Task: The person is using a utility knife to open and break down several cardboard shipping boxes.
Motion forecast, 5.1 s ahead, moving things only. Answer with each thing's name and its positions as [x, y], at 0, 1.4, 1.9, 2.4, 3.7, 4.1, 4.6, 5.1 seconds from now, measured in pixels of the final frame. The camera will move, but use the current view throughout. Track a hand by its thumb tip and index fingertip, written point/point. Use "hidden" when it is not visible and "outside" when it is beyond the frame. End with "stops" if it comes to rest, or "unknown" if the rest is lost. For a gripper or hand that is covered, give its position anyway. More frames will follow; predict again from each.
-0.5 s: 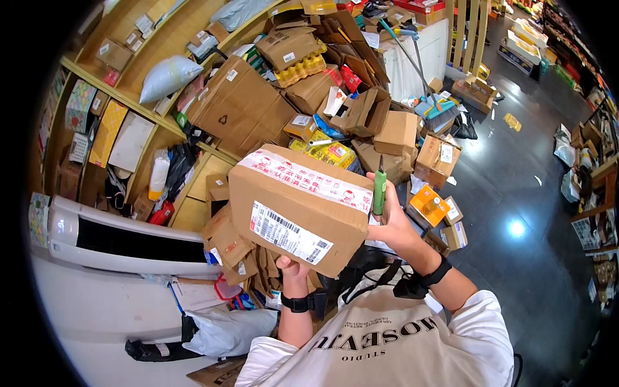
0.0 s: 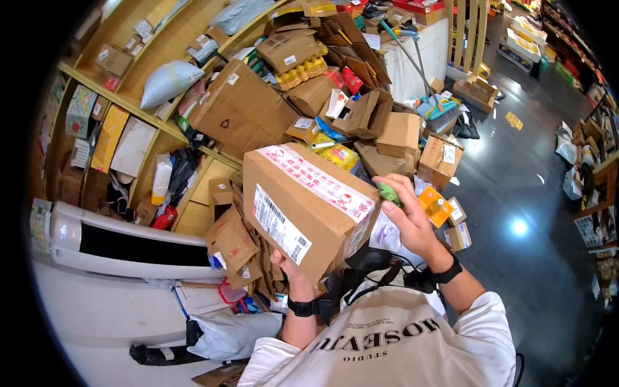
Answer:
cardboard box with red-printed tape: [309, 210] [289, 221] [294, 206] [291, 206] [352, 181] [350, 209] [354, 222] [362, 232]
green utility knife: [387, 193] [380, 196] [382, 200] [362, 186] [382, 178] [369, 190] [348, 201] [366, 207]
left hand: [270, 254]/[285, 218] [275, 269]/[283, 230] [258, 244]/[269, 217] [274, 245]/[283, 213] [333, 189]/[326, 173] [317, 187]/[315, 183] [329, 196]/[324, 195] [326, 208]/[325, 207]
right hand: [380, 210]/[379, 177] [382, 204]/[381, 191] [362, 213]/[369, 194] [339, 208]/[360, 168] [369, 205]/[388, 156] [371, 199]/[371, 179] [356, 205]/[353, 194] [376, 209]/[374, 198]

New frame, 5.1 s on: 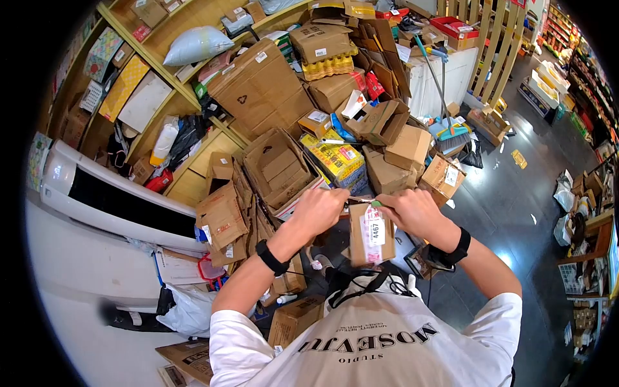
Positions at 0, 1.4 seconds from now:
green utility knife: [376, 204] [382, 177]
left hand: [337, 198]/[337, 196] [334, 201]/[336, 174]
right hand: [385, 208]/[385, 198] [370, 186]/[382, 183]

